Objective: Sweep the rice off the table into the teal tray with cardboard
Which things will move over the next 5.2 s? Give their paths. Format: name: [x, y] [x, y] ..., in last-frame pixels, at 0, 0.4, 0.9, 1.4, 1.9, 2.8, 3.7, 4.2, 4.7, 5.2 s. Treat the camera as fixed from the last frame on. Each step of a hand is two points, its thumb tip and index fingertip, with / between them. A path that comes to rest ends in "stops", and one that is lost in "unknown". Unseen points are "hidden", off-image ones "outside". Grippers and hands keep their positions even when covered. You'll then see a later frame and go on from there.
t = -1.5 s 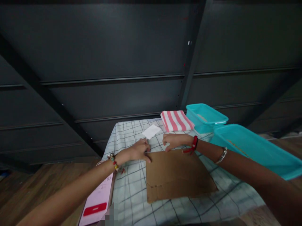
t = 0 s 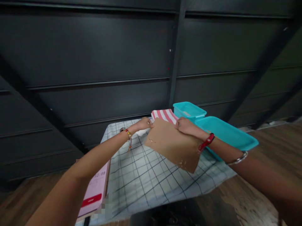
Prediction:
brown cardboard sheet: [174, 144] [185, 143] [188, 151] [190, 147] stops
white paper tissue: [143, 131] [143, 131] [143, 131] [142, 130] [139, 131] [139, 132] [135, 137] [139, 140] [144, 144] [153, 147]
right hand: [174, 127]/[174, 128] [178, 152]/[176, 136] [179, 157]/[178, 144] [148, 133]/[142, 129] [139, 134]/[135, 132] [142, 132]/[138, 134] [137, 142]/[132, 139] [140, 144]/[137, 140] [144, 151]/[140, 145] [153, 158]/[147, 150]

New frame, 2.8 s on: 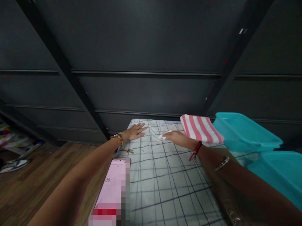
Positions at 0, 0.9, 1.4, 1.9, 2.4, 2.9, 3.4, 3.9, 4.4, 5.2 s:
white paper tissue: [163, 136] [157, 141] [161, 146] [167, 154] [178, 163] [178, 178] [152, 153] [138, 170] [145, 174] outside
left hand: [145, 134]/[147, 128] [149, 132]/[151, 127] [149, 133]/[151, 127] [149, 133]/[151, 127] [149, 133]/[152, 127] [149, 145]/[152, 136] [142, 152]/[146, 142] stops
right hand: [166, 137]/[161, 137] [158, 147]/[153, 142] [162, 152]/[158, 145] [167, 163]/[162, 153] [176, 177]/[170, 164] [180, 189]/[170, 181] [156, 155]/[149, 155] [138, 175]/[135, 176] [145, 180]/[138, 180] outside

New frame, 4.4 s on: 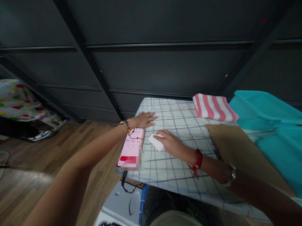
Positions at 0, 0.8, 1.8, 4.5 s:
white paper tissue: [157, 141] [158, 181] [174, 140] [167, 126]
left hand: [154, 125]/[157, 118] [154, 125]/[157, 118] [158, 144]/[163, 129] [154, 115]/[151, 108]
right hand: [158, 145]/[152, 145] [159, 173]/[153, 177] [183, 142]/[171, 141] [171, 129]/[165, 129]

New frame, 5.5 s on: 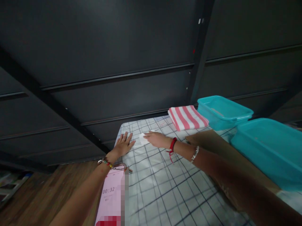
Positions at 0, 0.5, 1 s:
white paper tissue: [145, 138] [167, 137] [170, 140]
left hand: [134, 141]/[131, 134] [140, 140]/[138, 132] [149, 147]/[149, 138]
right hand: [149, 140]/[143, 139] [173, 132]/[168, 134] [175, 140]/[174, 143]

